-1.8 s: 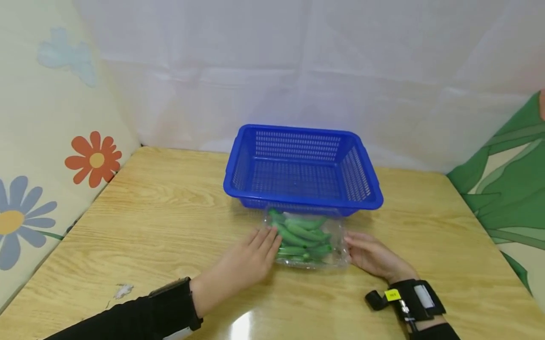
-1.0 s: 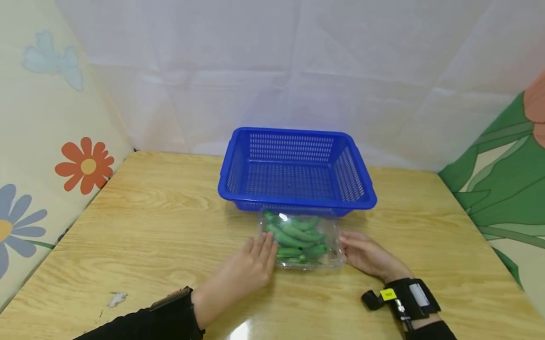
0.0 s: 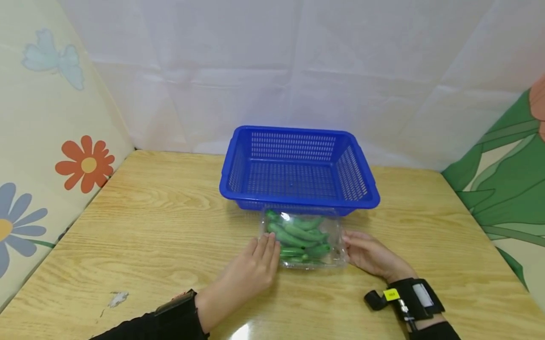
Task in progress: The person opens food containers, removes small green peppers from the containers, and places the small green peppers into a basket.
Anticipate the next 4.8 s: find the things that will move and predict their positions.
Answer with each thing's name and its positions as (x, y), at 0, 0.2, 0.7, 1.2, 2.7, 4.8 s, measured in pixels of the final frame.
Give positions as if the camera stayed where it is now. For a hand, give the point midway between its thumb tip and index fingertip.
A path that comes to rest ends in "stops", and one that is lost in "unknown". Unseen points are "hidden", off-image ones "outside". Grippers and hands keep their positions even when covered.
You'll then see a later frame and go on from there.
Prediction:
left hand: (286, 253) (286, 253) (288, 251) (286, 251) (313, 256) (346, 250)

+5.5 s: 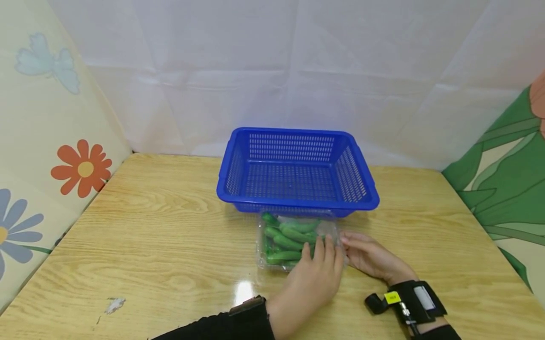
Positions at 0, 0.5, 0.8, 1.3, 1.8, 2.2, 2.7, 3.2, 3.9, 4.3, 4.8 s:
left hand: (349, 255) (350, 258) (351, 259) (347, 258) (347, 257) (348, 256) (349, 258) (349, 255) (324, 238) (315, 232) (304, 219)
right hand: (351, 242) (351, 242) (351, 242) (350, 240) (349, 240) (349, 240) (349, 240) (350, 241) (353, 240) (346, 245) (345, 255)

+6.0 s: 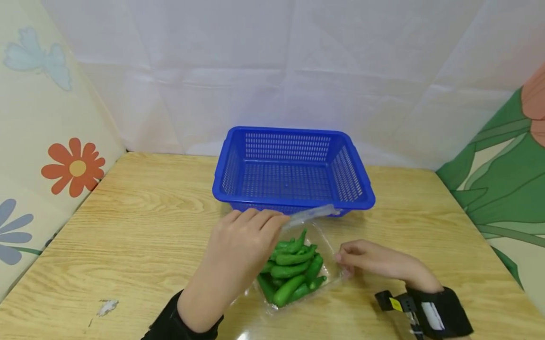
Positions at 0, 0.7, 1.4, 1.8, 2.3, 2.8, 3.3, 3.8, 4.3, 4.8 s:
clear plastic clamshell container: (295, 267) (301, 272) (308, 281) (308, 281) (307, 280) (307, 279) (309, 275) (310, 273) stops
left hand: (294, 221) (294, 239) (300, 244) (291, 245) (271, 239) (259, 225) (245, 227) (238, 241) stops
right hand: (352, 264) (357, 260) (355, 248) (352, 240) (351, 238) (352, 239) (354, 233) (354, 232) (356, 231) (352, 228)

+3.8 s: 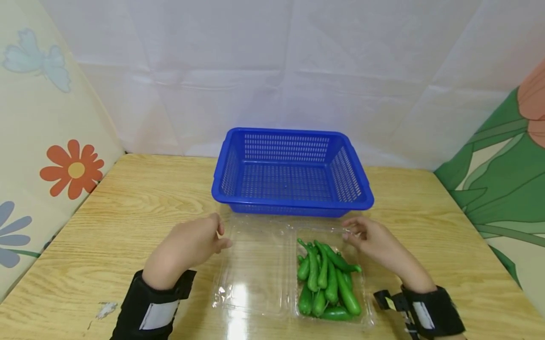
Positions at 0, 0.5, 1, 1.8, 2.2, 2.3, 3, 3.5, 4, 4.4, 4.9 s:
clear plastic clamshell container: (309, 274) (310, 273) (308, 271) (297, 268) (288, 262) stops
left hand: (237, 242) (239, 246) (239, 245) (234, 242) (230, 234) (231, 231) (231, 240) (234, 233) (251, 235) (274, 235) (289, 244)
right hand: (353, 233) (355, 231) (351, 229) (347, 228) (343, 229) (342, 228) (340, 225) (342, 224) (345, 227) stops

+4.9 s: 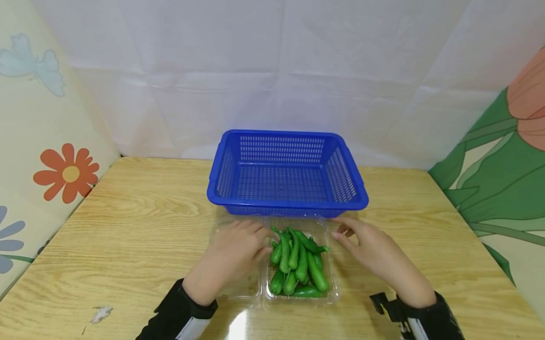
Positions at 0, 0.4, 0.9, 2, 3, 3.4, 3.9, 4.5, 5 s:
left hand: (285, 245) (287, 252) (276, 274) (269, 283) stops
right hand: (342, 227) (337, 227) (321, 228) (302, 259) (296, 268) (296, 265) (298, 265) (299, 268) (295, 263)

